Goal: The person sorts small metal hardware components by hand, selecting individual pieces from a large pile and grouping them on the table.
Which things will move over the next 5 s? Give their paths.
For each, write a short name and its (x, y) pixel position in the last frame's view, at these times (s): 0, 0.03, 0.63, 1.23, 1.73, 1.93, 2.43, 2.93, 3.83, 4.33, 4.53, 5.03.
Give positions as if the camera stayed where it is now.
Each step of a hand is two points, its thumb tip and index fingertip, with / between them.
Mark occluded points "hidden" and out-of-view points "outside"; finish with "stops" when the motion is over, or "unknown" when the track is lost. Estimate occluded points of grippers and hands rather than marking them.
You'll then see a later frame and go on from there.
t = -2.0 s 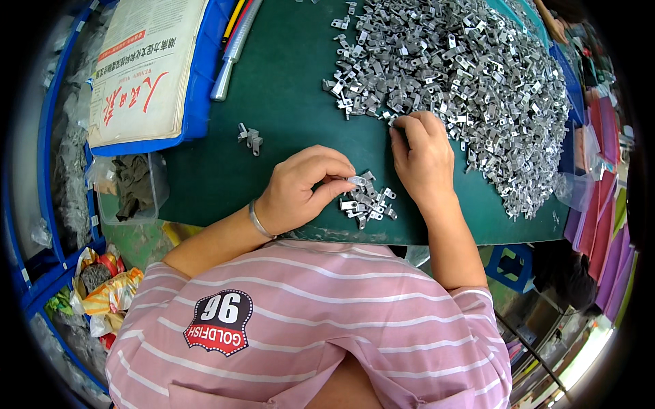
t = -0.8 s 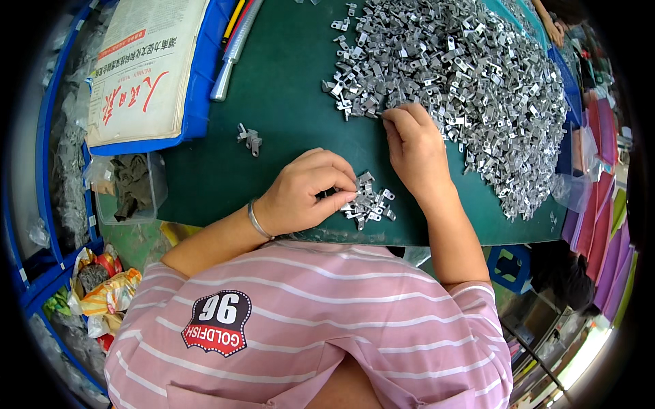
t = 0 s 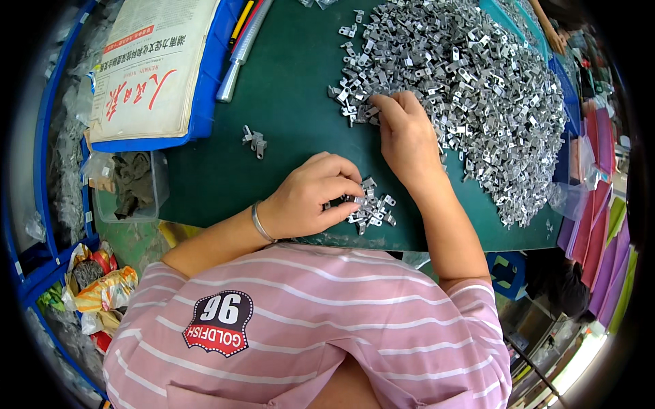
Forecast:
small metal bracket: (359, 200) (359, 200) (351, 167) (349, 165) (348, 176) (345, 174) (297, 160) (252, 149) hidden hidden hidden hidden
small metal bracket: (374, 110) (374, 111) (366, 122) (379, 148) (364, 169) (368, 157) (335, 156) stops
small metal bracket: hidden hidden hidden hidden hidden hidden (357, 122) (355, 149) (306, 149) (244, 151) (239, 155) (237, 156)
small metal bracket: hidden hidden hidden hidden hidden hidden hidden hidden (362, 118) (364, 139) (360, 149) (326, 163)
left hand: (350, 205)/(356, 194) (350, 204)/(355, 195) (338, 173)/(342, 167) (335, 166)/(345, 157) (331, 173)/(345, 167) (333, 175)/(341, 168) (321, 169)/(325, 157) (243, 155)/(240, 149) (297, 157)/(296, 146) (238, 160)/(234, 150) (249, 160)/(246, 148) (325, 171)/(324, 158)
right hand: (388, 119)/(377, 102) (388, 119)/(378, 103) (384, 141)/(373, 128) (378, 161)/(383, 136) (373, 176)/(371, 159) (373, 169)/(370, 153) (363, 134)/(362, 122) (363, 144)/(359, 135) (371, 129)/(368, 113) (375, 141)/(375, 122) (369, 151)/(371, 130) (352, 137)/(353, 125)

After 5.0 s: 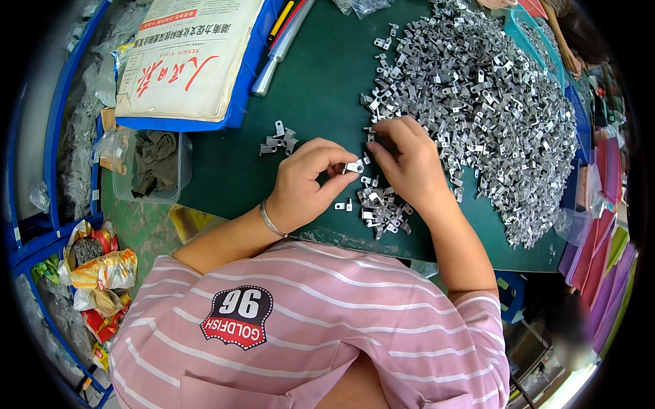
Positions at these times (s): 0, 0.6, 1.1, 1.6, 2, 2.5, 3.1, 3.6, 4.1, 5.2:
small metal bracket: (353, 167) (332, 165) (251, 141) (268, 142) hidden hidden hidden hidden hidden hidden
small metal bracket: (370, 137) (394, 162) (401, 163) (391, 169) (382, 180) hidden hidden hidden hidden hidden
left hand: (350, 174)/(352, 161) (328, 167)/(331, 154) (251, 143)/(250, 133) (256, 141)/(262, 134) (298, 160)/(304, 155) (373, 140)/(390, 117) (383, 153)/(385, 123) (381, 151)/(383, 128) (379, 148)/(380, 124) (356, 110)/(359, 102)
right hand: (379, 144)/(382, 133) (400, 160)/(393, 145) (408, 161)/(403, 151) (398, 165)/(392, 157) (394, 176)/(383, 172) (379, 123)/(385, 100) (362, 142)/(377, 103) (362, 135)/(369, 107) (362, 129)/(367, 103) (344, 111)/(349, 102)

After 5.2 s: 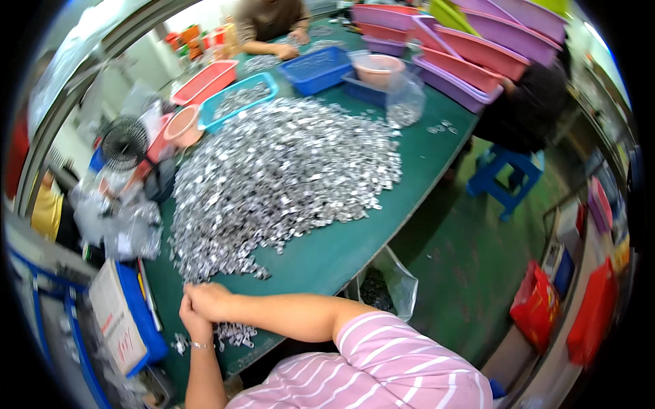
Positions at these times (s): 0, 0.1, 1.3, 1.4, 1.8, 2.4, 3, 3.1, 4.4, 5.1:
left hand: (202, 293)/(201, 287) (206, 293)/(203, 286) (234, 287)/(227, 279) (235, 286)/(227, 278) (231, 290)/(226, 281) (227, 324)/(217, 312) (228, 325)/(219, 317) (228, 324)/(220, 317) (220, 325)/(214, 317) (254, 344)/(229, 315)
right hand: (195, 300)/(195, 293) (199, 300)/(198, 291) (221, 285)/(211, 274) (221, 284)/(211, 275) (219, 292)/(209, 278) (272, 314)/(266, 307) (278, 322)/(274, 316) (277, 322)/(274, 317) (249, 303)/(241, 301) (261, 315)/(246, 302)

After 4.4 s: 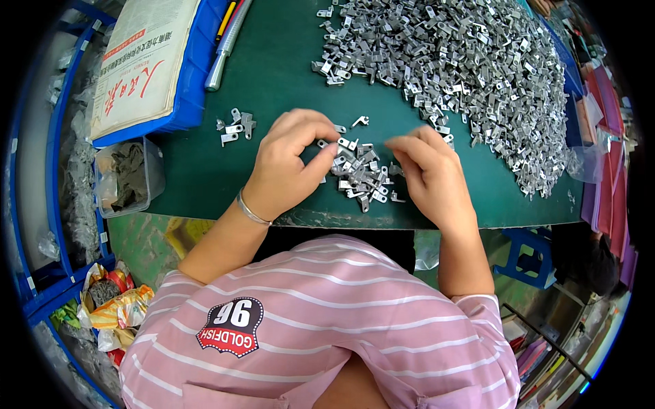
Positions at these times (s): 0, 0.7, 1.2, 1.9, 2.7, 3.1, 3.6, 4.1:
small metal bracket: hidden hidden (444, 147) (430, 161) (362, 171) (354, 170) (233, 126) hidden
small metal bracket: hidden hidden hidden hidden hidden (426, 154) (428, 163) (408, 176)
left hand: (326, 148)/(333, 133) (347, 203)/(352, 145) (374, 157)/(377, 129) (358, 164)/(356, 133) (360, 180)/(368, 162) (348, 180)/(352, 162) (230, 129)/(227, 120) (358, 179)/(363, 157)
right hand: (398, 156)/(392, 146) (400, 182)/(404, 155) (449, 150)/(453, 146) (440, 173)/(443, 165) (429, 168)/(433, 153) (438, 166)/(433, 148) (433, 167)/(435, 162) (412, 182)/(420, 177)

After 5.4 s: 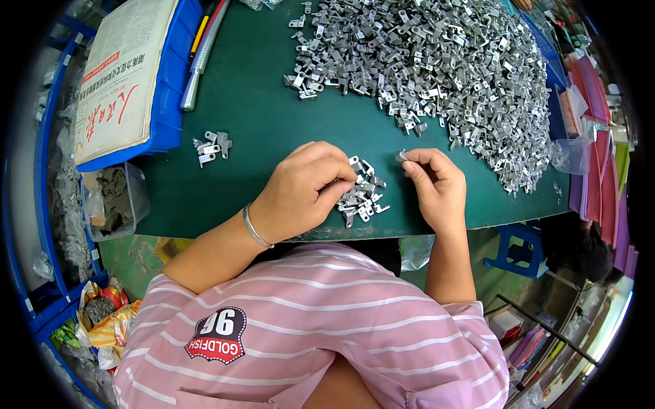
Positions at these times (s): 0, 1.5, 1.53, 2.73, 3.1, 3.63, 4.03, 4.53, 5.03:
small metal bracket: hidden (410, 129) (411, 131) hidden (346, 172) hidden hidden hidden hidden
small metal bracket: hidden hidden hidden (422, 134) (393, 155) (365, 175) (354, 163) (200, 157) hidden
small metal bracket: hidden hidden hidden hidden hidden hidden hidden (403, 118) (392, 134)
left hand: (345, 183)/(350, 178) (339, 172)/(346, 168) (339, 173)/(346, 169) (340, 178)/(352, 173) (344, 178)/(355, 162) (350, 178)/(355, 165) (336, 164)/(340, 157) (197, 163)/(192, 155) (203, 161)/(204, 151)
right hand: (407, 165)/(407, 155) (413, 137)/(416, 131) (414, 138)/(414, 133) (429, 140)/(430, 128) (401, 163)/(410, 148) (377, 184)/(388, 164) (402, 153)/(407, 144) (413, 125)/(413, 113) (404, 129)/(397, 122)

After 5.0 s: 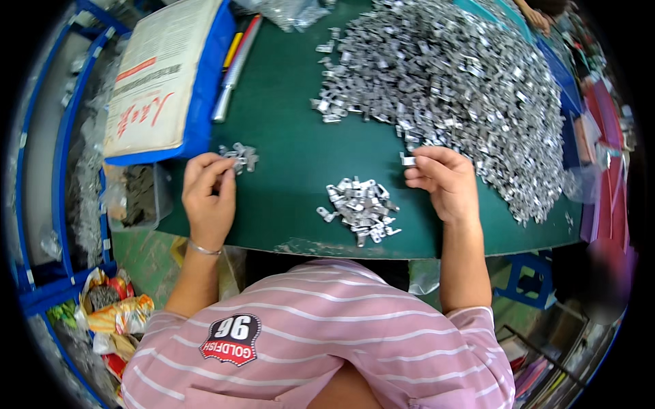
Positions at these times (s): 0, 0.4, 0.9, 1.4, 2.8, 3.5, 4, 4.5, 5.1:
small metal bracket: (408, 161) (407, 164) (355, 179) (356, 184) hidden hidden hidden hidden hidden
small metal bracket: hidden hidden (411, 137) (379, 167) (377, 180) (294, 153) (238, 161) hidden hidden
small metal bracket: hidden hidden hidden hidden hidden (411, 131) (393, 142) (374, 161) (359, 167)
left hand: (229, 171)/(231, 161) (248, 165)/(249, 155) (352, 190)/(353, 171) (354, 191)/(356, 175) (361, 192)/(364, 177) (279, 162)/(281, 155) (229, 165)/(230, 157) (350, 170)/(354, 153) (352, 167)/(363, 152)
right hand: (419, 157)/(414, 149) (418, 162)/(413, 155) (413, 147)/(415, 138) (392, 177)/(392, 169) (388, 177)/(377, 163) (418, 139)/(413, 129) (400, 142)/(391, 133) (385, 161)/(374, 156) (409, 143)/(412, 135)

